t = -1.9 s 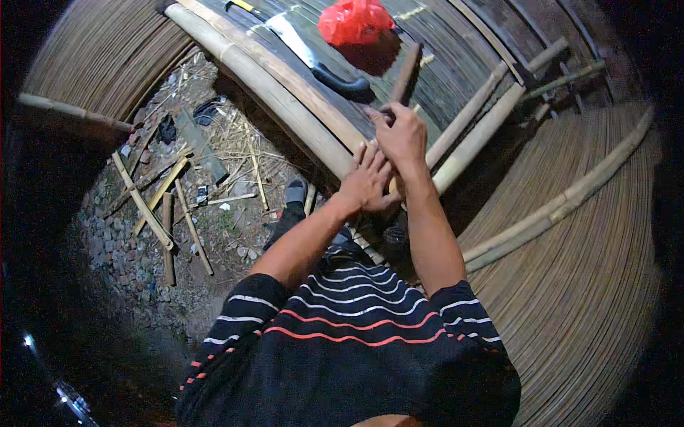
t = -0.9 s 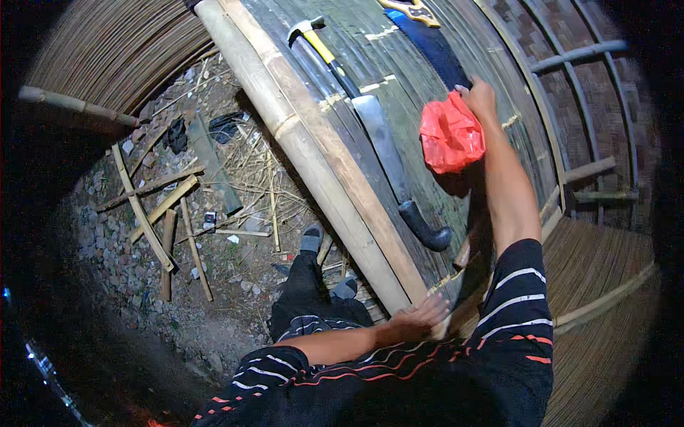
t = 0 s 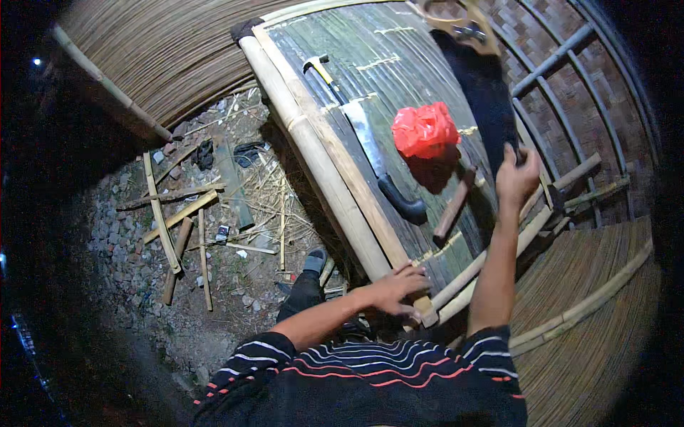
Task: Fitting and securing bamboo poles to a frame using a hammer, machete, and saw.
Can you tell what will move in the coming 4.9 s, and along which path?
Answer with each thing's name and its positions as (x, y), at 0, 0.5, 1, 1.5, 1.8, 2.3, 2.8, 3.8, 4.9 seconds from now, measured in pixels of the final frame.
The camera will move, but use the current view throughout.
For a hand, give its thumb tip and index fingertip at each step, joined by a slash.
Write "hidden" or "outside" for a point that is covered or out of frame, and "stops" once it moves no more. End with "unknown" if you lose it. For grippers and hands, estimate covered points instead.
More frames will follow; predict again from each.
hand saw with wooden handle: (481, 80) (513, 306) (455, 322) (455, 298) (464, 316) (467, 344) (452, 355) (431, 355) (421, 370)
long flat bamboo strip: (337, 160) (372, 212) (372, 212) (372, 212) (372, 212) (372, 212) (372, 204) (369, 198) (372, 210)
left hand: (417, 317)/(431, 284) (408, 366)/(411, 357) (436, 332)/(428, 321) (467, 247)/(447, 269) (483, 227)/(468, 241) (503, 236)/(484, 246) (422, 290)/(424, 252) (419, 296)/(415, 257) (416, 294)/(419, 260)
right hand: (509, 147)/(518, 154) (498, 312)/(505, 302) (453, 339)/(450, 328) (429, 378)/(464, 363) (423, 385)/(448, 379) (420, 394)/(443, 392) (429, 397)/(442, 392) (405, 405)/(417, 396) (402, 422)/(411, 409)

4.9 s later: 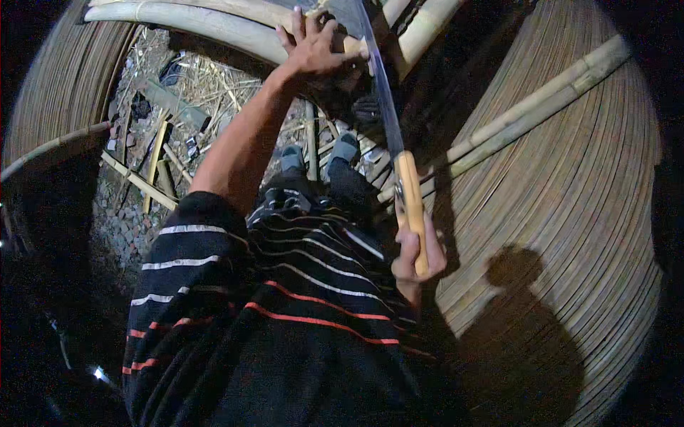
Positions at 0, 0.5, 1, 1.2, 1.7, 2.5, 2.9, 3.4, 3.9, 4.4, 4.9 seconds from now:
hand saw with wooden handle: (393, 133) (389, 110) (397, 145) (396, 111) (388, 98) (399, 99) (389, 92) (400, 134) (400, 148) (399, 102) (387, 85)
long flat bamboo strip: (237, 6) (260, 16) (247, 10) (249, 11) (241, 12) (251, 9) (245, 8) (249, 9) (247, 7) (255, 9) (242, 11)
left hand: (356, 58)/(338, 22) (356, 57)/(324, 21) (358, 62)/(327, 27) (362, 62)/(334, 25) (354, 59)/(331, 26) (348, 48)/(334, 24) (352, 50)/(339, 25) (349, 49)/(339, 29) (358, 50)/(342, 26) (354, 56)/(345, 35) (348, 52)/(339, 31)
right hand: (415, 236)/(424, 211) (404, 207)/(416, 186) (418, 246)/(423, 220) (414, 210)/(425, 190) (408, 200)/(421, 179) (413, 192)/(424, 173) (412, 190)/(419, 169) (419, 232)/(429, 208) (414, 238)/(422, 215) (418, 193)/(430, 172) (411, 178)/(422, 158)

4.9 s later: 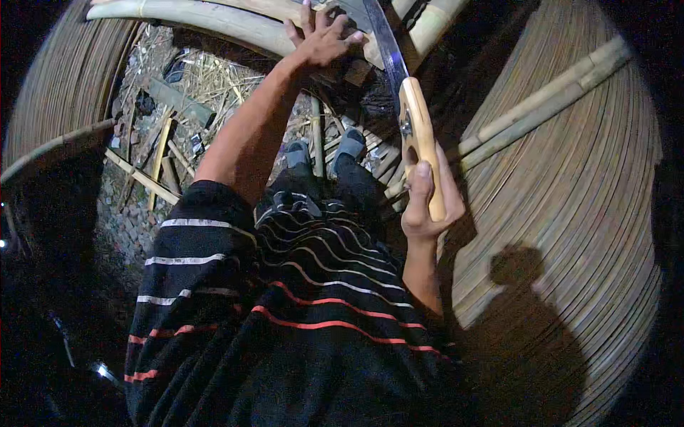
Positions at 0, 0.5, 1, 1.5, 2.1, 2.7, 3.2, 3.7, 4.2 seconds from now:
hand saw with wooden handle: (402, 83) (404, 105) (413, 143) (413, 139) (412, 113) (412, 153) (410, 153) (442, 156) outside
long flat bamboo strip: (254, 4) (254, 3) (265, 2) (255, 1) outside outside outside outside outside
left hand: (360, 49)/(351, 28) (353, 42)/(338, 17) (368, 47)/(358, 23) (366, 42)/(350, 17) (365, 42)/(349, 16) (356, 43)/(350, 15) (362, 50)/(358, 23) (367, 48)/(356, 17) (371, 62)/(359, 25)
right hand: (424, 177)/(435, 157) (427, 203)/(435, 183) (420, 235)/(432, 215) (428, 231)/(437, 209) (420, 208)/(430, 188) (425, 253)/(436, 230) (409, 252)/(418, 239) (450, 263)/(442, 255) (475, 38)/(485, 35)

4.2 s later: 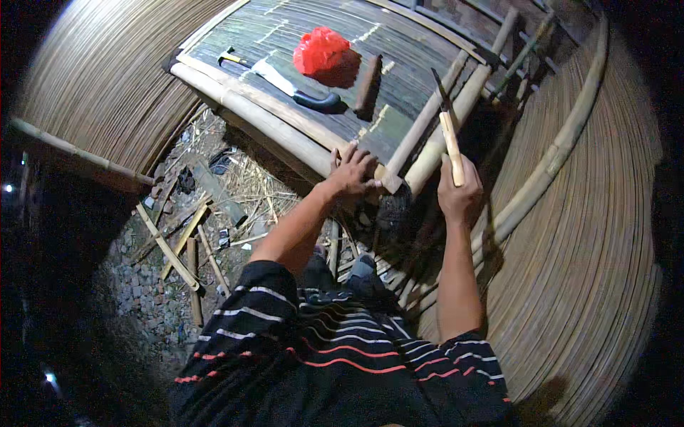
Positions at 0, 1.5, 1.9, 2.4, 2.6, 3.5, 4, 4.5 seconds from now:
hand saw with wooden handle: (447, 115) (405, 77) (405, 77) (405, 77) (405, 75) (400, 152) (403, 211) (400, 235)
hammer with brown wooden handle: (368, 85) (438, 138) (421, 152) (411, 153) (420, 148) stops
left hand: (380, 187)/(373, 157) (357, 174)/(369, 158) (356, 177)/(368, 156) (384, 171)/(375, 163) (387, 172)/(378, 165) (379, 162)/(371, 149) (361, 138)/(357, 133) (364, 141)/(359, 128)
right hand: (448, 158)/(455, 154) (424, 145)/(429, 156) (403, 162)/(404, 175) (413, 139)/(429, 142) (422, 126)/(419, 113) (437, 249)/(429, 243) (408, 290)/(412, 286) (403, 324)/(404, 327)

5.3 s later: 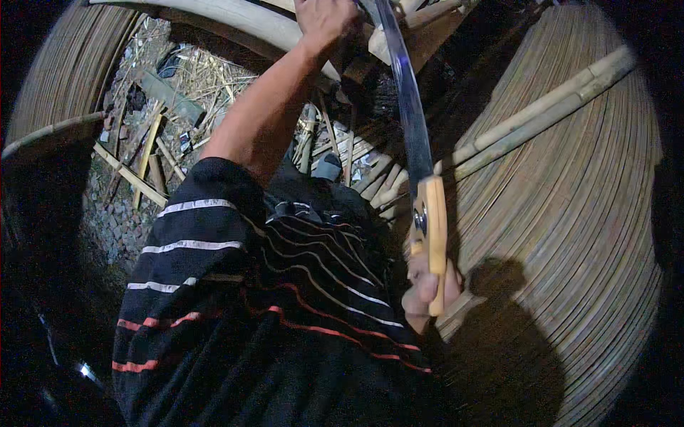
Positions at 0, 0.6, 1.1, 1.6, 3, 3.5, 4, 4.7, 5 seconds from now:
hand saw with wooden handle: (420, 155) (414, 90) (415, 80) (418, 95) (413, 119) (420, 149) (414, 149) (404, 65) (416, 119)
long flat bamboo strip: (280, 3) (283, 7) (368, 40) (264, 1) (369, 39) (374, 40) (374, 43) (369, 42) (269, 5)
left hand: outside (351, 1)/outside (344, 0)/(326, 10) (343, 4)/(324, 10) (353, 7)/(332, 14) outside/(327, 8) (357, 6)/(334, 13) (347, 1)/(328, 12) (352, 2)/(332, 12)
right hand: (414, 251)/(420, 249) (431, 194)/(422, 197) (428, 179)/(416, 184) (434, 203)/(419, 205) (432, 220)/(421, 216) (422, 240)/(425, 235) (431, 255)/(426, 247) (418, 160)/(415, 169) (428, 206)/(421, 208)

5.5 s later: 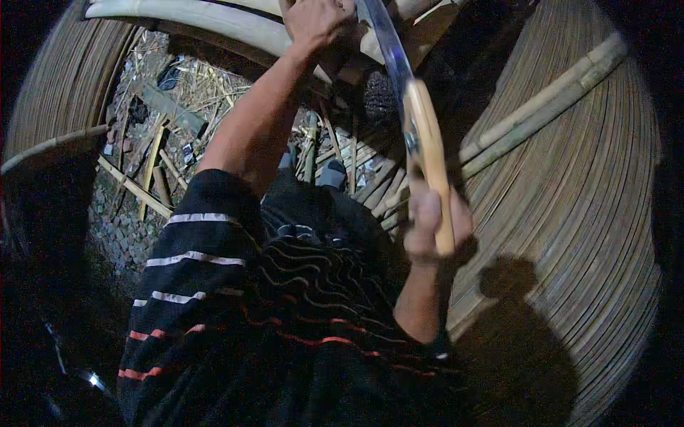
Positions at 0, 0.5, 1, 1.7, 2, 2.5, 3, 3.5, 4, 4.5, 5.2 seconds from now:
hand saw with wooden handle: (411, 91) (440, 118) (436, 121) (525, 117) (550, 3) hidden outside hidden hidden hidden hidden
hammer with brown wooden handle: (417, 7) (417, 7) (417, 7) (417, 7) (417, 7) (417, 7) (417, 7) outside outside outside outside
long flat bamboo strip: (262, 4) (252, 3) (249, 1) outside outside outside outside outside outside outside outside
left hand: (350, 8)/(326, 17) (348, 11)/(328, 18) (346, 8)/(326, 16) (341, 14)/(331, 12) (347, 2)/(333, 7) (358, 35)/(352, 23) (343, 62)/(360, 32) (333, 64)/(352, 32) (336, 55)/(353, 34) (334, 54)/(346, 35) (329, 49)/(345, 30)
right hand: (426, 199)/(420, 204) (448, 207)/(428, 212) (424, 205)/(421, 209) (473, 212)/(447, 205) (484, 114)/(495, 114) outside outside outside outside outside outside/(443, 6)

